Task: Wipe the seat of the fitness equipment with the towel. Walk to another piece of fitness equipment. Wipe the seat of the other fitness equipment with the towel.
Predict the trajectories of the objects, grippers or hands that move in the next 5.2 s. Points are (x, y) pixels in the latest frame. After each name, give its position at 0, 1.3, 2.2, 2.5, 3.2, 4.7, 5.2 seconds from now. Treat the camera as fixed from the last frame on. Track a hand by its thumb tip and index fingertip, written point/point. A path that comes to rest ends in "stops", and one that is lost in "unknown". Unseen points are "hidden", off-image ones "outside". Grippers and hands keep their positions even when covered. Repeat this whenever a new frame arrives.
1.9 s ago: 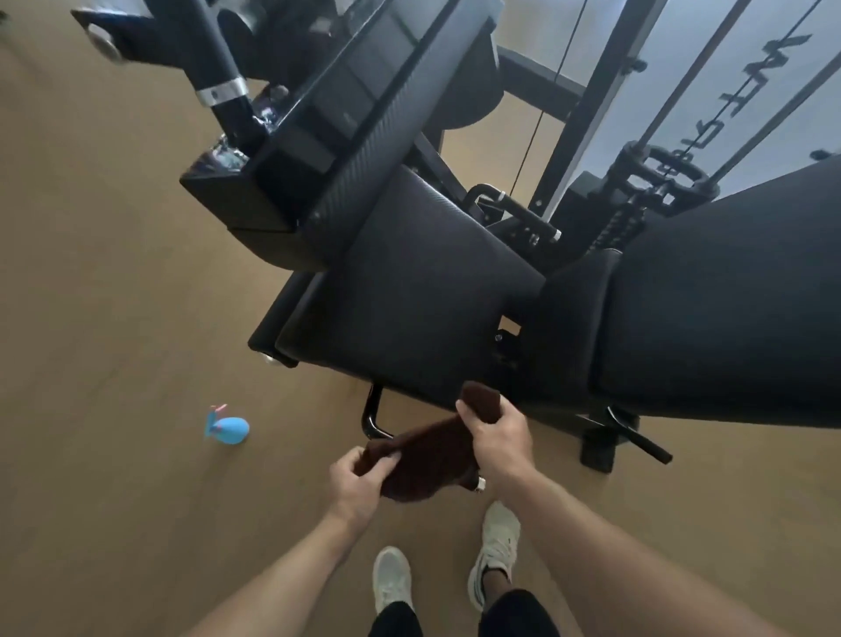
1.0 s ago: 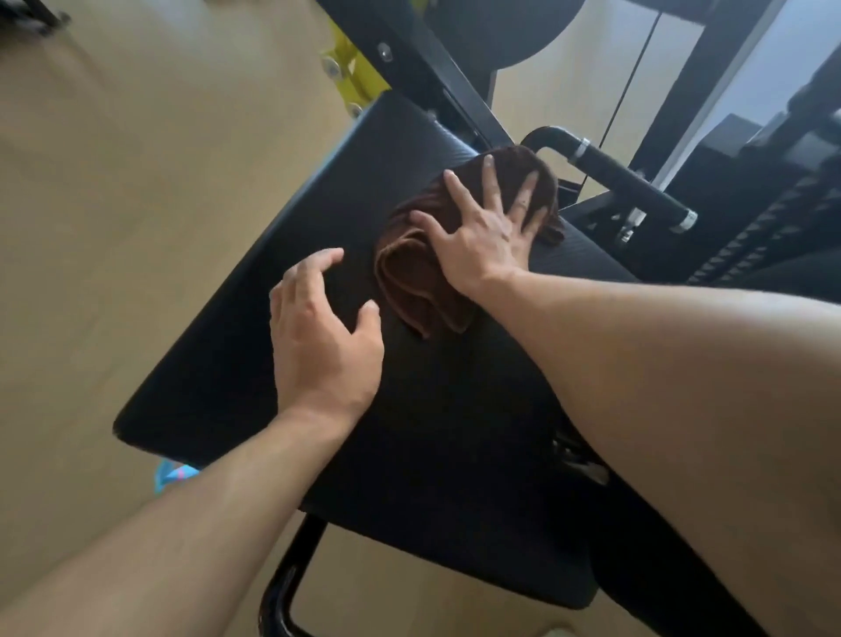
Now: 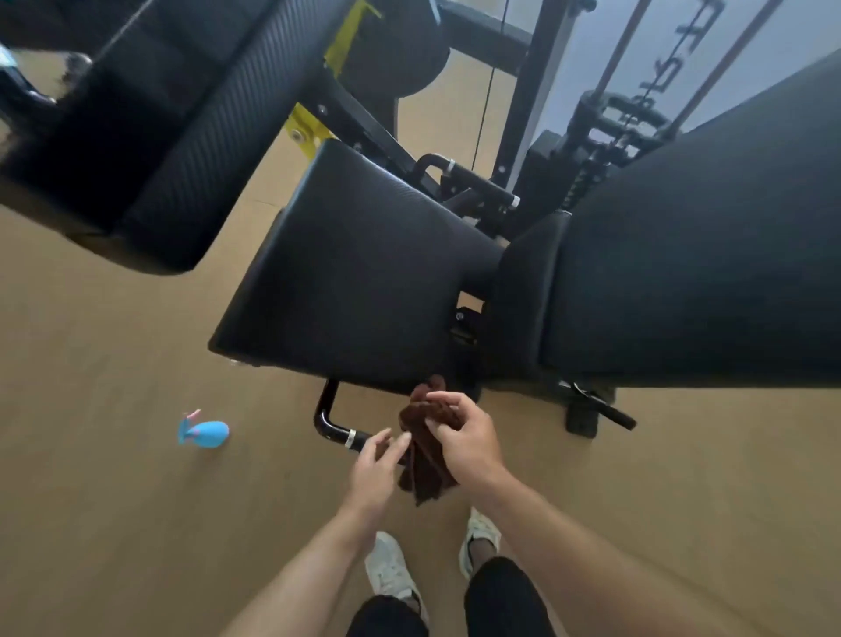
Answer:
brown towel: (426, 444) outside hidden hidden hidden hidden hidden
left hand: (408, 440)/(402, 435) outside unknown
right hand: (434, 425)/(424, 403) outside unknown

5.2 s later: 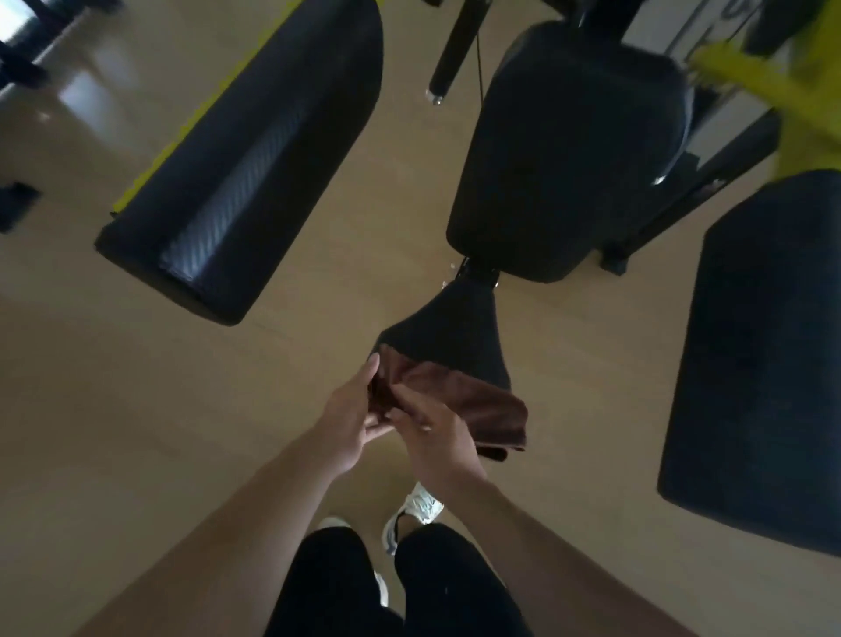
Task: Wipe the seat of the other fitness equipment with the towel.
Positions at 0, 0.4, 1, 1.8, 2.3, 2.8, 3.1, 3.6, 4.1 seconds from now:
brown towel: (453, 402) (418, 394) (430, 345) (419, 374) (442, 322) (432, 365) (436, 371) (449, 376) (451, 365)
left hand: (378, 358)/(396, 377) (401, 403)/(403, 378) (430, 346)/(432, 317) (400, 396)/(402, 371) (431, 333)/(430, 303) (436, 380)/(439, 358) (418, 332)/(408, 311) (401, 328)/(400, 303) (447, 362)/(448, 328)
right hand: (396, 415)/(389, 388) (432, 396)/(450, 382) (444, 333)/(453, 313) (416, 382)/(438, 362) (441, 324)/(450, 301) (451, 365)/(466, 358) (479, 363)/(496, 364) (509, 401)/(528, 371) (462, 366)/(482, 348)

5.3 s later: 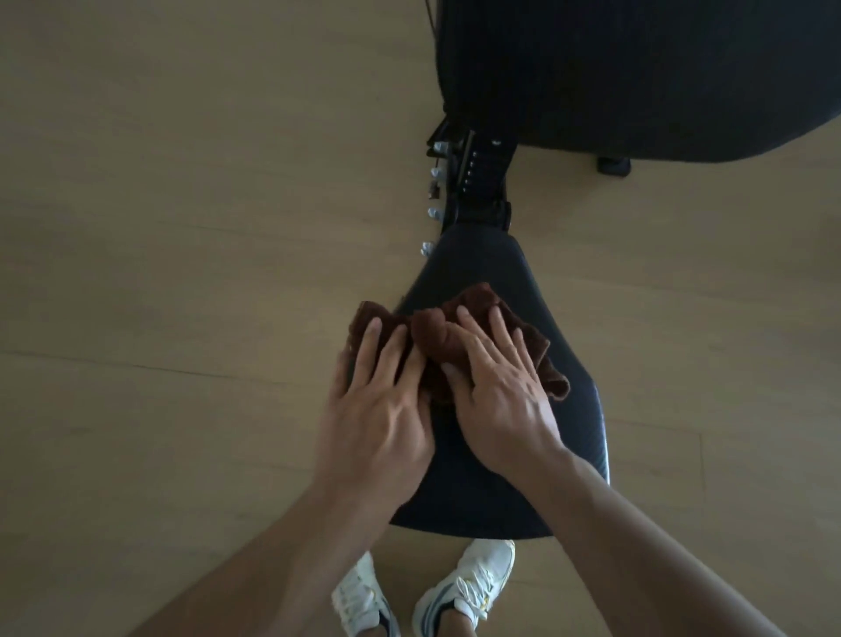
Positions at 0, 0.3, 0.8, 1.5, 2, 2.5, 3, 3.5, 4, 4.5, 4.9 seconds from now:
brown towel: (447, 344) (449, 271) (407, 314) (497, 249) (546, 404) (525, 264) (582, 393) (432, 502) (396, 315) (395, 326) (421, 457)
left hand: (421, 392)/(420, 337) (426, 295)/(427, 256) (371, 337)/(383, 309) (485, 262)/(496, 226) (549, 440)/(564, 397) (511, 271)/(518, 233) (573, 405)/(577, 352) (406, 560)/(406, 491) (385, 335)/(394, 309) (380, 337)/(393, 321) (404, 508)/(410, 446)
right hand: (450, 354)/(445, 315) (443, 268)/(452, 232) (388, 306)/(399, 272) (506, 254)/(505, 232) (590, 432)/(601, 384) (543, 260)/(528, 272) (609, 403)/(593, 410) (450, 518)/(452, 457) (399, 302)/(405, 270) (393, 302)/(401, 285) (445, 455)/(438, 406)

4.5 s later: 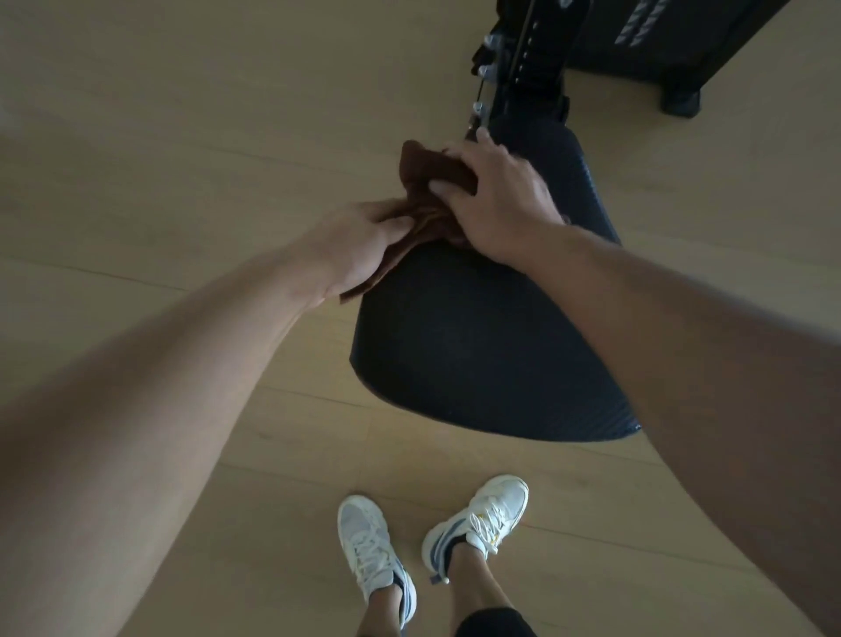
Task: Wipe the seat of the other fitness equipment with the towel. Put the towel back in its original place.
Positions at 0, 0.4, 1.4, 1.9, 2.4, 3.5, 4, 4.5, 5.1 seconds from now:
brown towel: (431, 210) (451, 339) (633, 263) (610, 398) (497, 564) hidden hidden hidden hidden
left hand: (414, 215)/(429, 206) (430, 386)/(440, 327) (642, 253)/(639, 235) (590, 423)/(614, 379) (422, 557)/(472, 519) unknown
right hand: (431, 179)/(440, 168) (478, 340)/(473, 290) (654, 262)/(629, 266) (659, 421)/(659, 422) (512, 575)/(514, 540) unknown

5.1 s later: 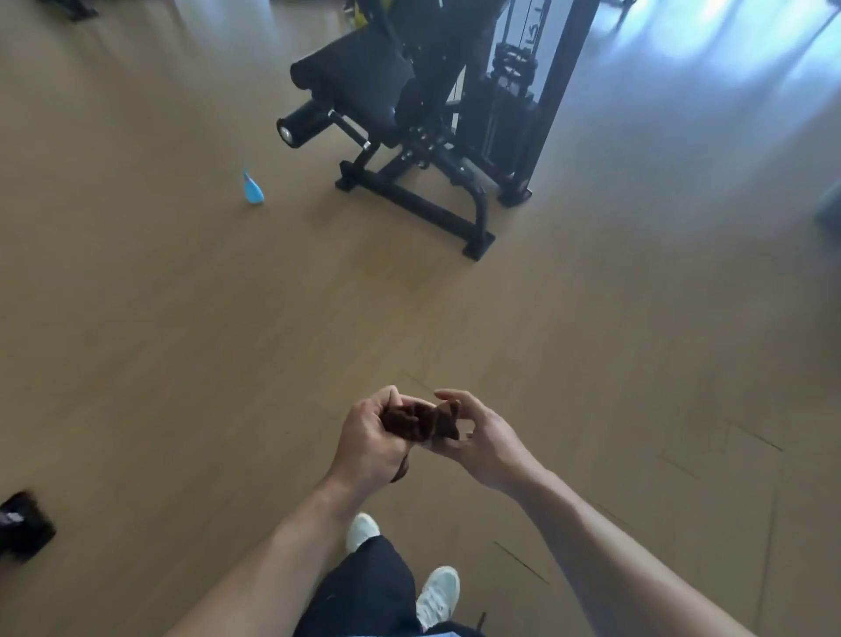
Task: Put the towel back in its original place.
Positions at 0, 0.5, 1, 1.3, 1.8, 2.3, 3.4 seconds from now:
brown towel: (418, 424) (478, 241) (505, 147) (517, 113) (515, 77) (518, 98) (465, 144)
left hand: (413, 439)/(401, 429) (474, 254)/(457, 232) (509, 148)/(498, 146) (518, 108)/(494, 107) (530, 90)/(522, 92) (527, 125)/(518, 138) (455, 156)/(451, 157)
right hand: (421, 443)/(433, 403) (505, 238)/(494, 235) (508, 135)/(505, 153) (521, 107)/(527, 115) (513, 60)/(511, 64) (521, 66)/(519, 64) (480, 125)/(479, 125)

